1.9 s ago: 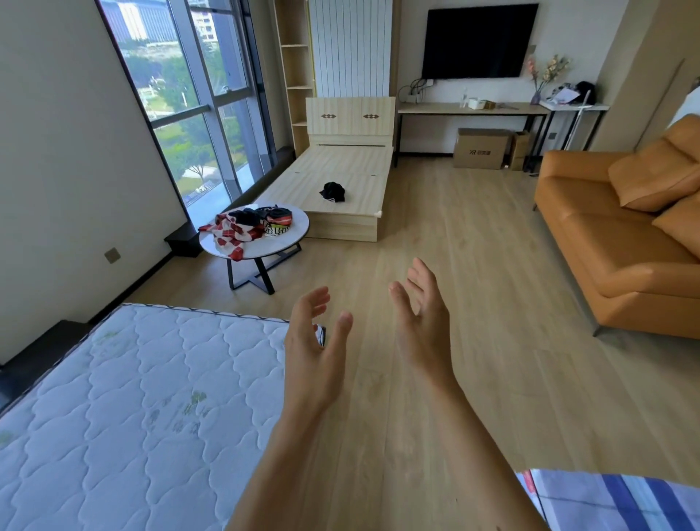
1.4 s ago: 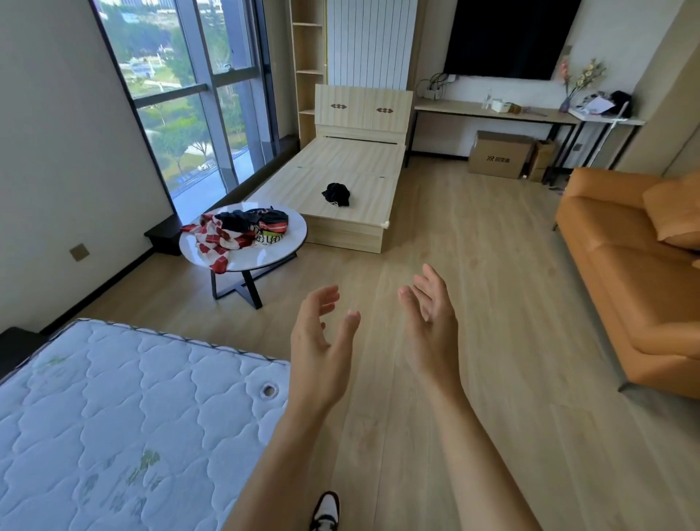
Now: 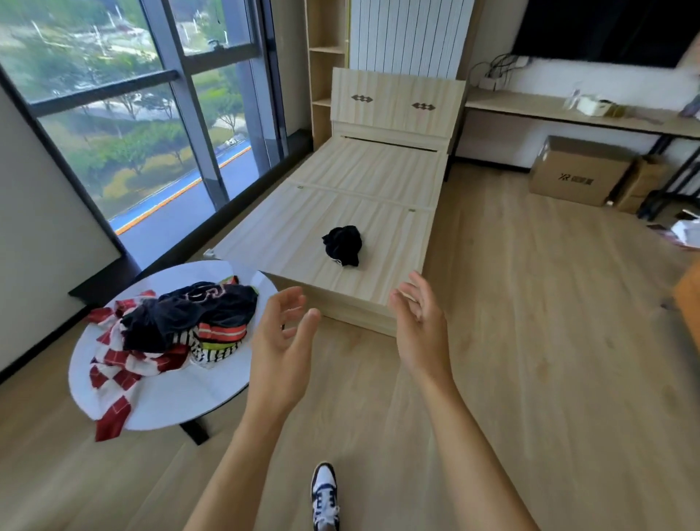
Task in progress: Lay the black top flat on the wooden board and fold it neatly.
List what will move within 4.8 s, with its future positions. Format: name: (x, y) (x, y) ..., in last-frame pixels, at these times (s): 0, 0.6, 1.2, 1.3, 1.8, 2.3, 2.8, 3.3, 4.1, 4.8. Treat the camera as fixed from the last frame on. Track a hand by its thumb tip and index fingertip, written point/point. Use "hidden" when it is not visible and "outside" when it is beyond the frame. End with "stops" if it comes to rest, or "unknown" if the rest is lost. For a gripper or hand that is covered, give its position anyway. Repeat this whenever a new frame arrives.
black top with white-trimmed collar: (343, 244) (343, 244) (343, 244) (343, 244) (343, 244) (342, 243) (344, 215) (347, 196) (345, 110) (367, 75)
left hand: (312, 299)/(307, 281) (327, 176)/(326, 174) (312, 163)/(312, 162) (316, 167)/(316, 167) (330, 196)/(329, 198) (324, 236)/(322, 237) (343, 215)/(344, 210) (349, 169)/(352, 166) (352, 47)/(352, 54) (367, 18)/(370, 6)
right hand: (391, 283)/(406, 263) (359, 183)/(368, 179) (330, 177)/(334, 179) (330, 182)/(335, 183) (338, 211)/(345, 210) (335, 248)/(343, 247) (346, 193)/(346, 190) (354, 173)/(357, 163) (344, 74)/(352, 78) outside/(359, 7)

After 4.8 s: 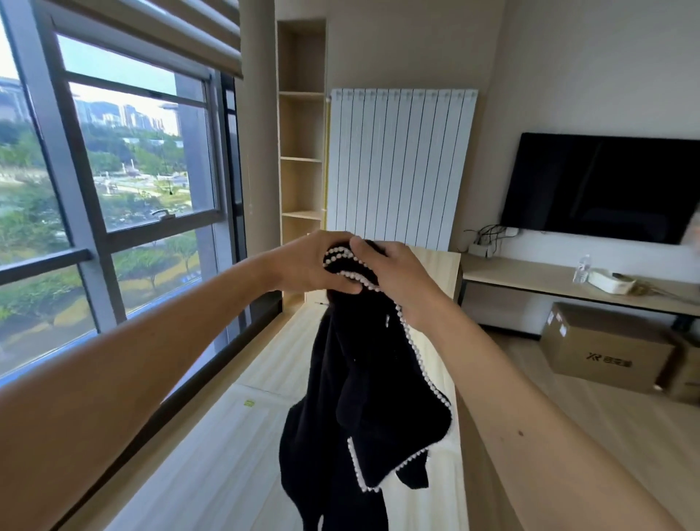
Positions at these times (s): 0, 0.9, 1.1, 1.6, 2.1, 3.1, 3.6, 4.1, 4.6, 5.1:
black top with white-trimmed collar: (363, 389) (308, 356) (314, 365) (299, 416) (290, 482) outside outside outside outside outside
left hand: (362, 283)/(367, 254) (251, 260)/(259, 240) (229, 263)/(243, 256) (205, 278)/(211, 267) (228, 353)/(228, 368) (294, 466)/(294, 445) outside outside outside outside
right hand: (345, 247)/(342, 261) (419, 243)/(418, 260) (403, 238)/(409, 259) (401, 269)/(397, 279) (373, 377)/(370, 393) (372, 480)/(387, 462) outside outside outside outside/(386, 511)

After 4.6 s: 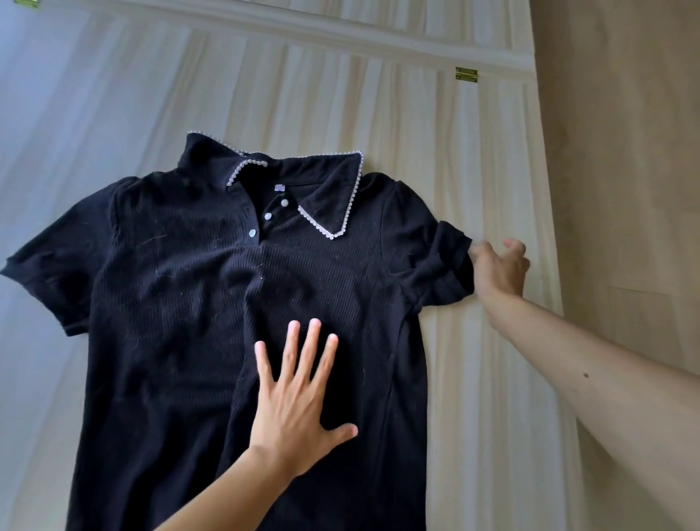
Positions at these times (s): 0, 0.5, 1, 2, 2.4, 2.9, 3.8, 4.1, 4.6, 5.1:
black top with white-trimmed collar: (254, 339) (252, 341) (252, 343) (257, 337) (209, 338) (260, 334) (244, 325) (227, 407) (250, 408) (270, 400)
left hand: (358, 439)/(330, 347) (373, 436)/(354, 345) (358, 497)/(372, 448) (10, 254)/(0, 254) (121, 229)/(115, 184) (187, 258)/(194, 263) (147, 208)/(153, 186) (116, 485)/(116, 426) (170, 505)/outside (272, 436)/(249, 422)
right hand: (466, 247)/(500, 243) (391, 219)/(414, 171) (343, 295)/(347, 240) (160, 293)/(165, 253) (170, 226)/(189, 215) (312, 242)/(323, 176) (321, 220)/(316, 204) (274, 510)/(295, 443) (343, 442)/(336, 389) (324, 433)/(312, 356)

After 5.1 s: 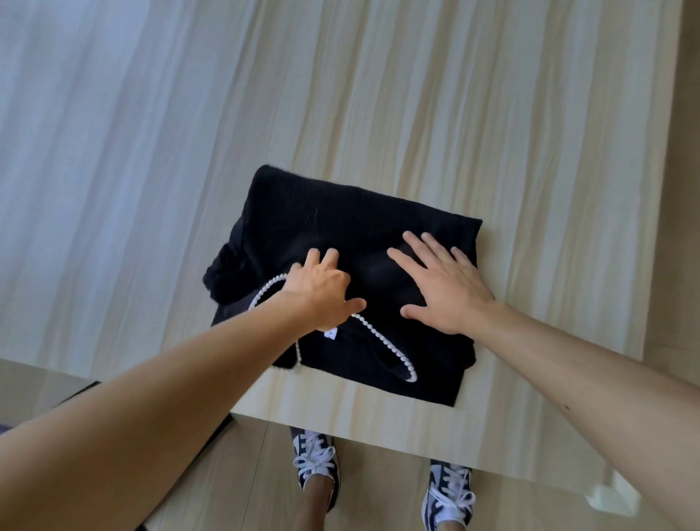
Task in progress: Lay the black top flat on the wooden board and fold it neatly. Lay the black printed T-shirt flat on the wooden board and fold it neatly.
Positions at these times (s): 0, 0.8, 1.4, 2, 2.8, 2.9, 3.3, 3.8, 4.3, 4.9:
black top with white-trimmed collar: (355, 279) (368, 260) (375, 241) (362, 240) outside outside outside outside stops
left hand: (359, 305)/(337, 295) (318, 362)/(338, 332) (350, 208)/(361, 174) (318, 258)/(260, 235) outside outside (17, 310)/outside outside outside unknown
right hand: (402, 310)/(396, 245) (466, 338)/(429, 332) (429, 229)/(439, 173) (407, 249)/(457, 221) outside outside (12, 257)/outside outside outside unknown

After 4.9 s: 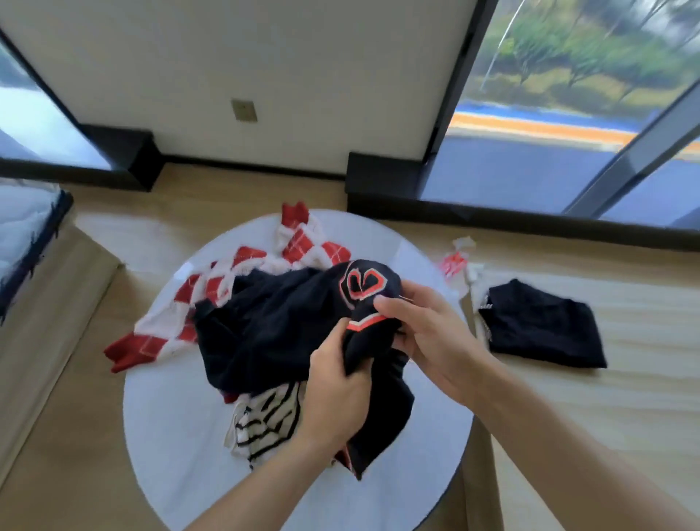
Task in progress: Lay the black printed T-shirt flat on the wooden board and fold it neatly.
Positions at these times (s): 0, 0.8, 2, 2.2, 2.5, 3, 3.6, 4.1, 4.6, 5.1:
black printed T-shirt with green trim: (312, 334) hidden hidden hidden hidden hidden hidden hidden outside outside

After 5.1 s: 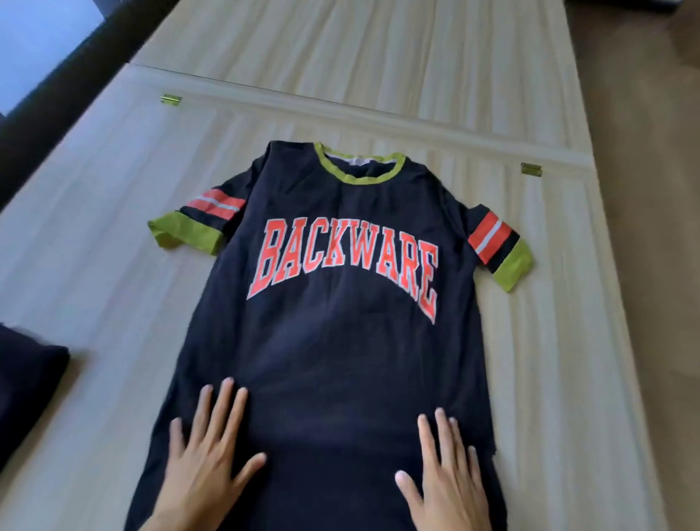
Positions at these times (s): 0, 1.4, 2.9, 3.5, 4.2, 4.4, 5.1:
black printed T-shirt with green trim: (334, 334) (332, 299) (344, 298) (332, 271) (345, 282) (352, 276) (342, 287)
left hand: (266, 455)/(242, 403) (373, 346)/(338, 314) (285, 287)/(261, 267) (143, 143)/(147, 160) (316, 239)/(303, 203) (323, 239)/(302, 202) (308, 182)/(301, 165)
right hand: (389, 475)/(414, 426) (538, 263)/(553, 266) (375, 303)/(396, 269) (375, 301)/(394, 274) (377, 306)/(393, 269) (385, 280)/(395, 250) (421, 206)/(437, 181)

